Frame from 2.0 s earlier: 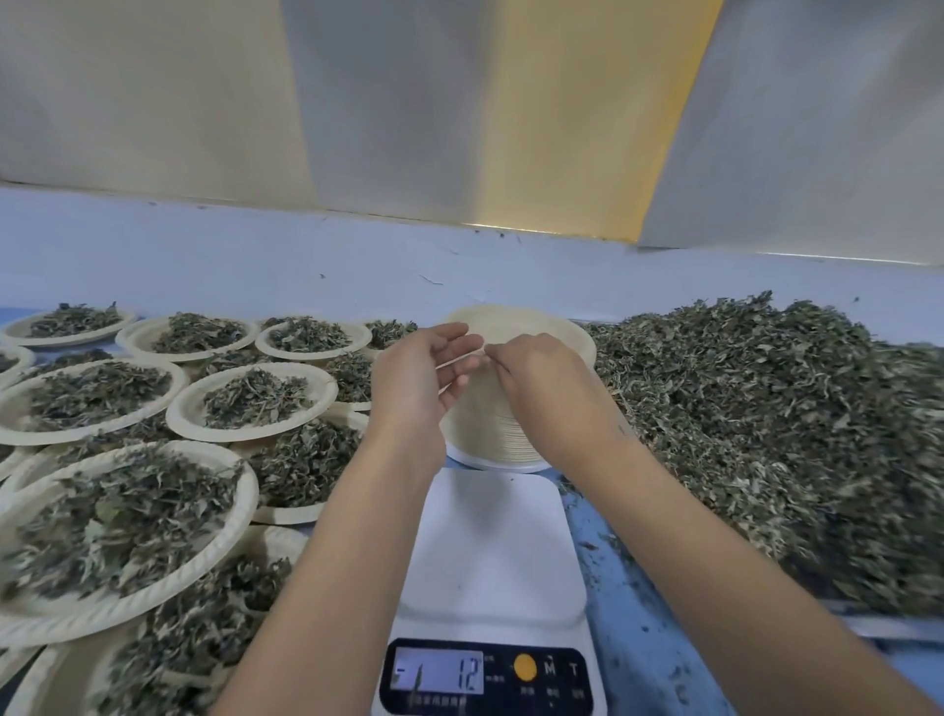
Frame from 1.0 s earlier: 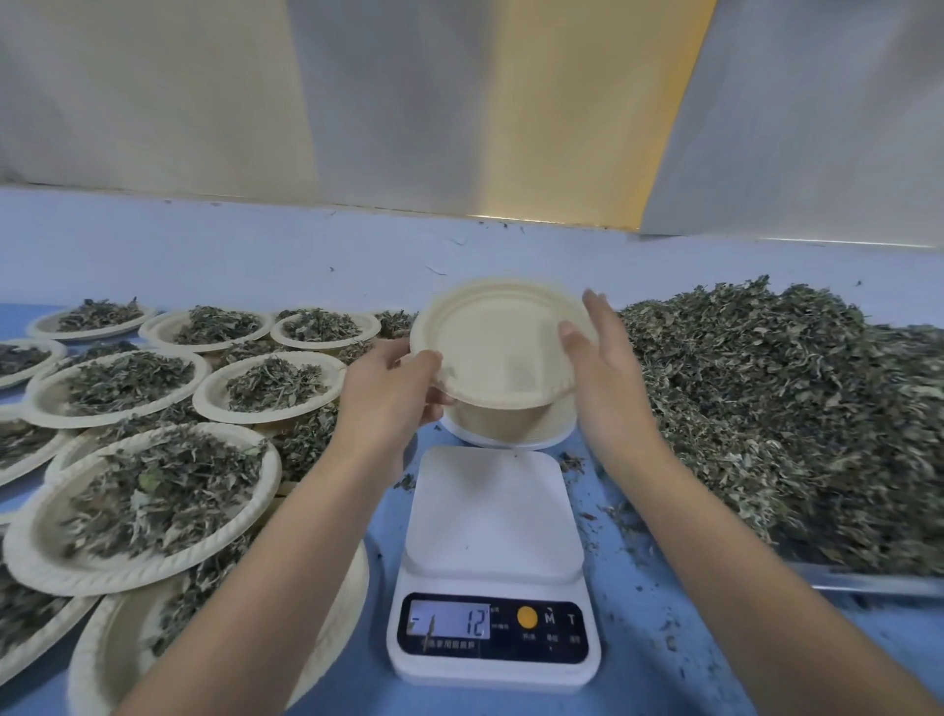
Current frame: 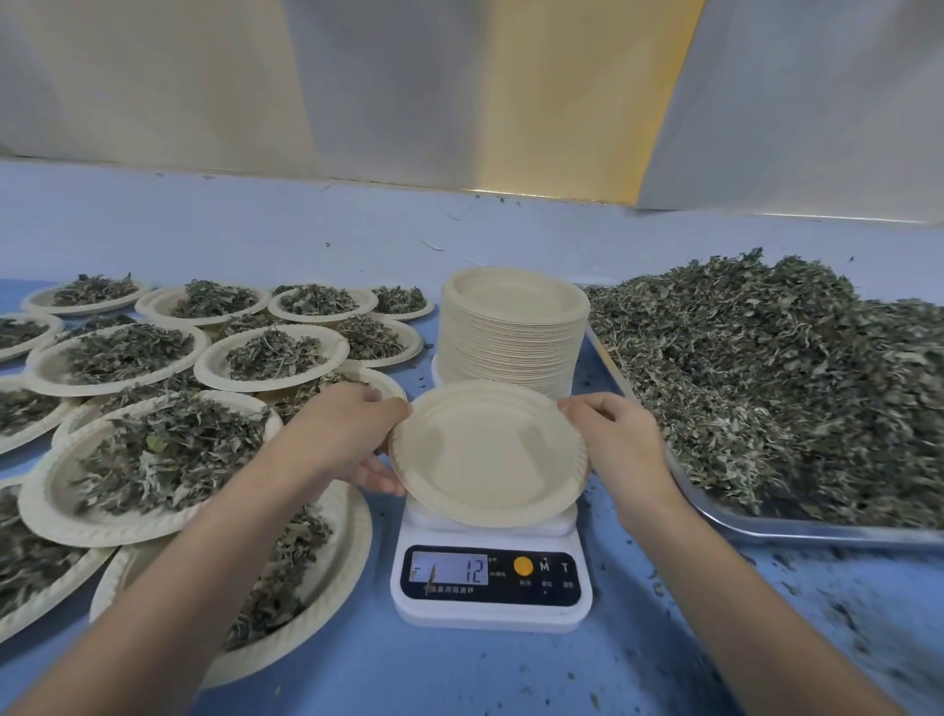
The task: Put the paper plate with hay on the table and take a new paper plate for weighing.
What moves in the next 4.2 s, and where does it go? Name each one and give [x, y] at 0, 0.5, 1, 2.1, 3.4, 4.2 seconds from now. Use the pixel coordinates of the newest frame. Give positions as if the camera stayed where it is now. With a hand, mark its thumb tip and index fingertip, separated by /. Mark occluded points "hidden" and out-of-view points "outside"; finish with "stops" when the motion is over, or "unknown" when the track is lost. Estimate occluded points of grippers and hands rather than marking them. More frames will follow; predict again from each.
handful of dried green leaves: hidden hidden hidden [685, 388] [512, 370] [475, 440]
left hand: [407, 407]/[394, 414] [392, 409]/[372, 444] [550, 350]/[561, 369] [611, 330]/[641, 345] [422, 310]/[443, 303] [416, 314]/[438, 304]
right hand: [566, 402]/[557, 403] [577, 402]/[563, 408] [662, 405]/[673, 367] [675, 420]/[656, 399] [514, 348]/[492, 326] [479, 365]/[456, 356]

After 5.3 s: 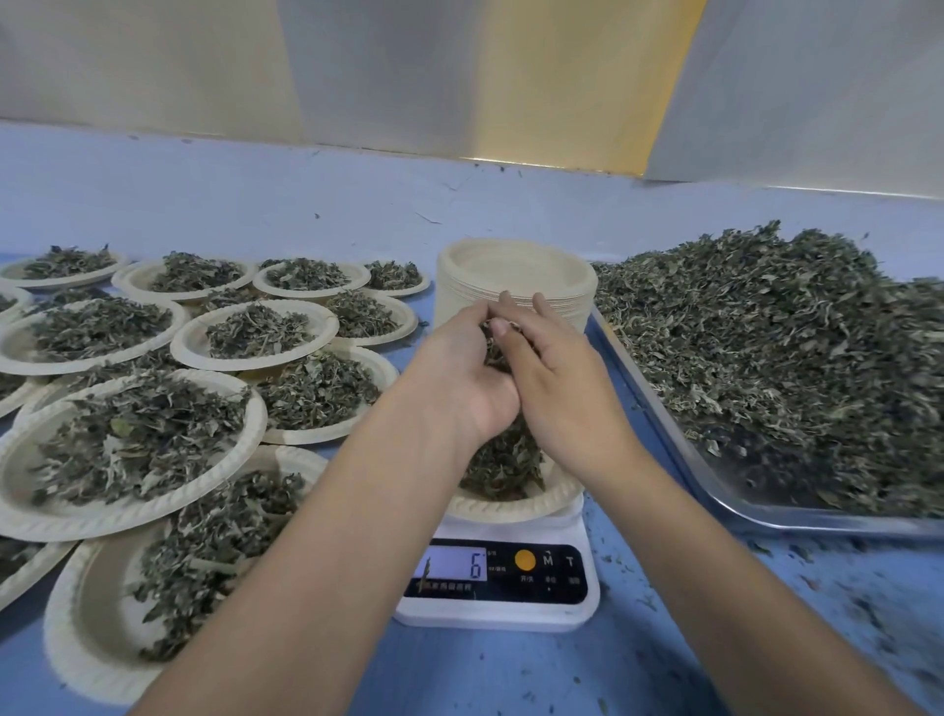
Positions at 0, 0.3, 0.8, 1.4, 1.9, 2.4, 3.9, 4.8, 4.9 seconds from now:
small clump of dried leaves: [494, 347] [495, 348] [427, 315] [444, 326] [492, 340] [452, 330] [482, 316] [469, 316] [482, 319]
left hand: [498, 299]/[529, 298] [509, 308]/[530, 303] [427, 292]/[447, 283] [445, 299]/[465, 294] [503, 327]/[520, 307] [459, 309]/[477, 289] [481, 306]/[508, 301] [471, 305]/[498, 298] [488, 307]/[511, 298]
right hand: [501, 320]/[473, 291] [508, 321]/[487, 283] [547, 311]/[522, 285] [515, 361]/[492, 307] [487, 351]/[488, 324] [534, 325]/[534, 306] [523, 353]/[497, 342] [534, 350]/[509, 334] [547, 343]/[524, 326]

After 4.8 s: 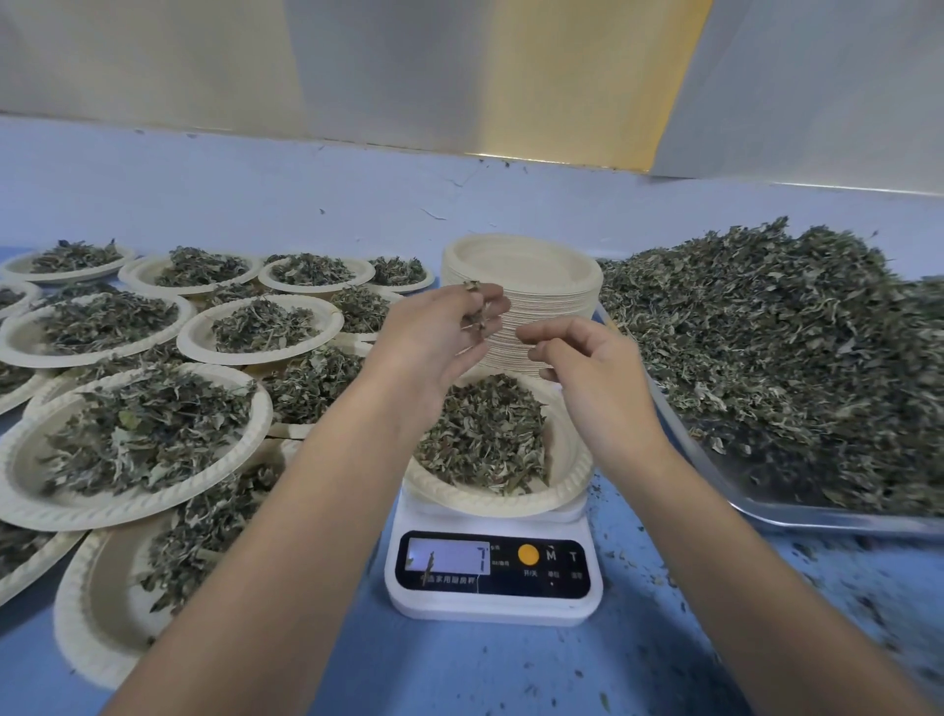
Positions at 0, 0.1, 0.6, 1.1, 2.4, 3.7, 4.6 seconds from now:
beige paper plate: [494, 443] [494, 443] [494, 443] [494, 443] [494, 443] [492, 440] [390, 390]
handful of dried green leaves: [482, 434] [482, 434] [482, 434] [482, 434] [482, 434] [481, 431] [377, 383]
small clump of dried leaves: [474, 312] [487, 314] [674, 341] [734, 422] hidden hidden hidden
left hand: [476, 300]/[503, 293] [493, 302]/[516, 293] [680, 331]/[696, 313] [749, 356]/[777, 350] [719, 320]/[752, 323] [404, 366]/[424, 345] [323, 369]/[337, 324]
right hand: [539, 345]/[514, 329] [552, 339]/[529, 321] [701, 331]/[695, 322] [766, 372]/[743, 372] [717, 353]/[691, 320] [571, 380]/[542, 355] [481, 330]/[452, 305]

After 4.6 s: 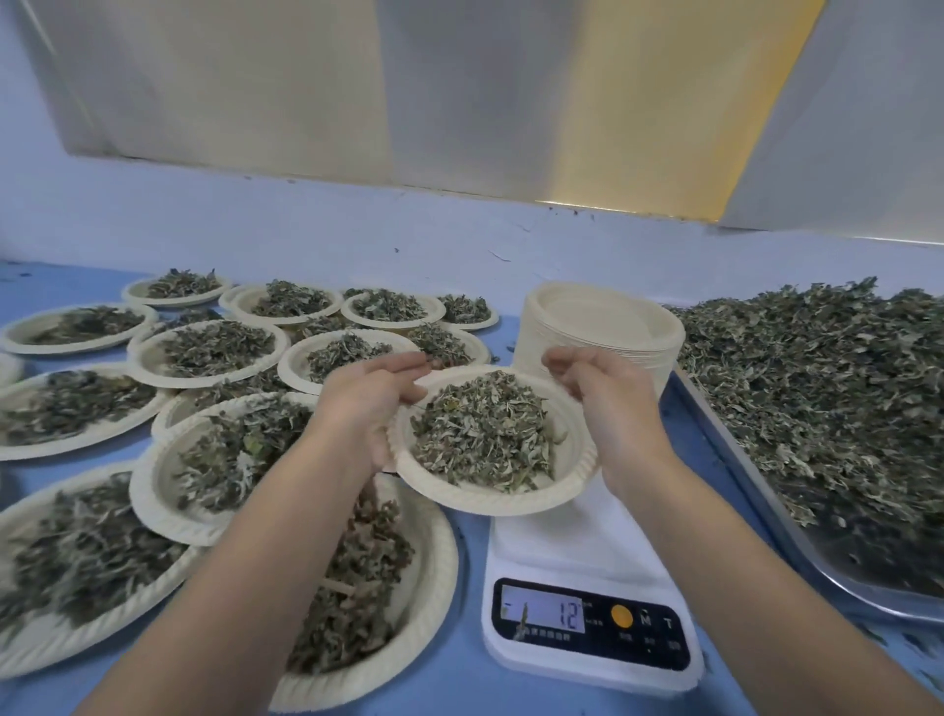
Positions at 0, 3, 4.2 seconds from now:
beige paper plate: [493, 438] [116, 428] [116, 428]
handful of dried green leaves: [482, 431] [102, 426] [102, 426]
left hand: [413, 407]/[429, 366] [495, 285]/[532, 263] [539, 330]/[573, 312]
right hand: [568, 381]/[542, 356] [537, 300]/[531, 312] [584, 336]/[556, 313]

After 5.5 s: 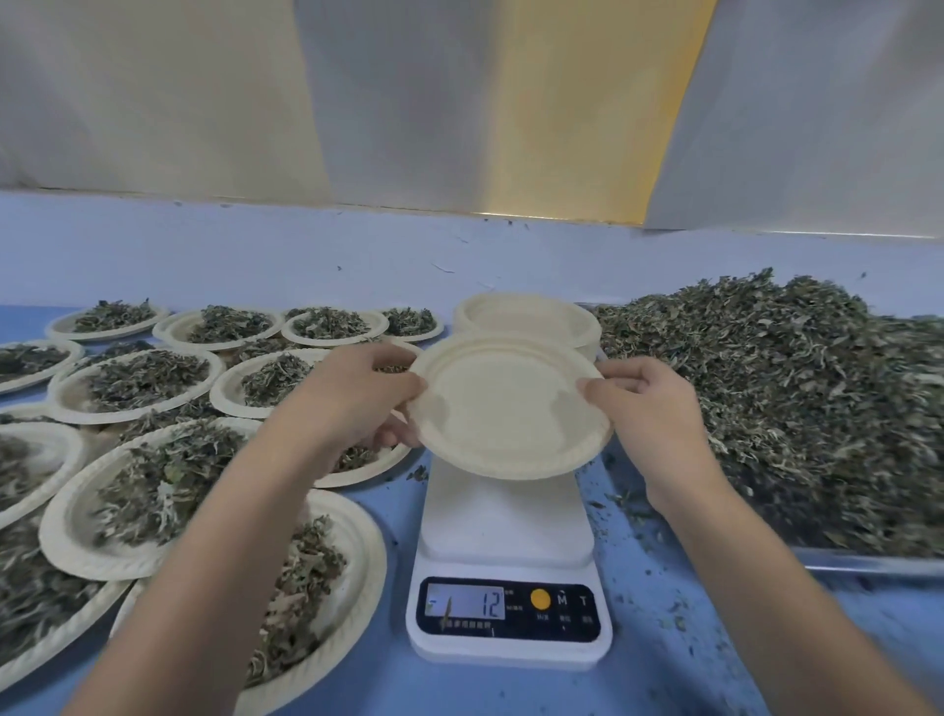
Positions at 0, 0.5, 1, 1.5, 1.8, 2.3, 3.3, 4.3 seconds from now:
beige paper plate: [509, 406] [494, 477] [499, 487] stops
handful of dried green leaves: hidden hidden hidden hidden hidden hidden [727, 428] [664, 416]
left hand: [417, 383]/[438, 364] [430, 414]/[424, 435] [436, 431]/[414, 438] [438, 397]/[433, 407] [544, 361]/[570, 366] [735, 345]/[771, 351] [699, 342]/[749, 347] [666, 330]/[705, 337]
right hand: [579, 381]/[589, 367] [560, 436]/[581, 457] [573, 434]/[604, 459] [613, 414]/[608, 429] [669, 445]/[718, 426] [696, 442]/[812, 419] [706, 424]/[757, 422] [652, 420]/[650, 416]

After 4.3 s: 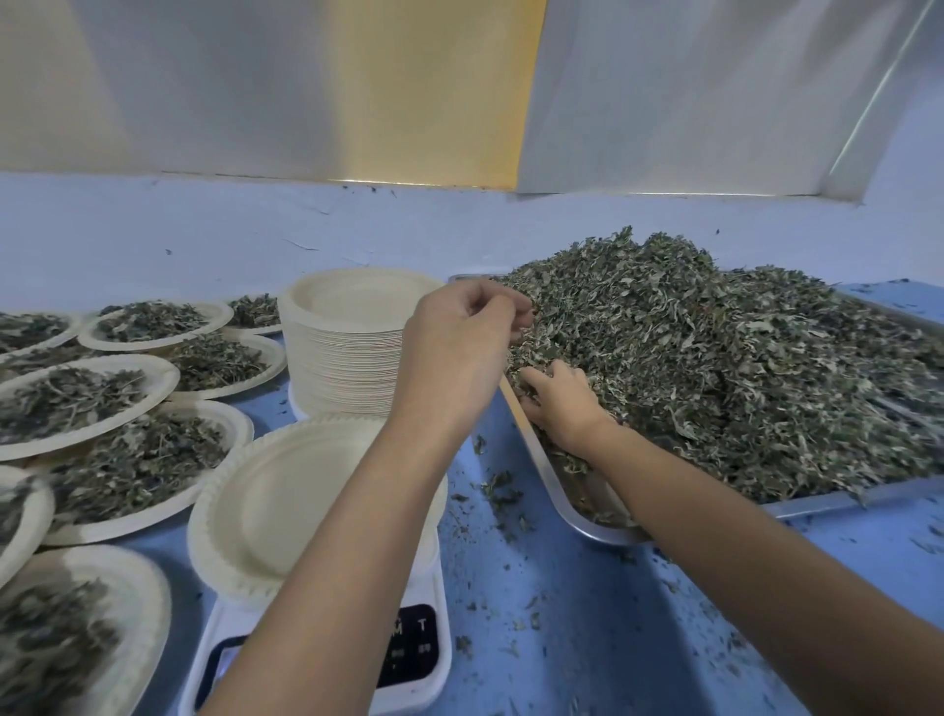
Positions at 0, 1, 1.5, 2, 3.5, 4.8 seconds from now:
handful of dried green leaves: [538, 387] [332, 380] [301, 442] [339, 446] [346, 435] [347, 445]
left hand: [500, 298]/[537, 302] [187, 246]/[236, 233] [211, 259]/[256, 253] [222, 269]/[263, 263] [234, 278]/[271, 276] [262, 293]/[292, 301]
right hand: [527, 393]/[525, 388] [325, 340]/[327, 363] [277, 390]/[299, 419] [335, 383]/[289, 373] [350, 360]/[314, 347] [357, 379]/[334, 349]

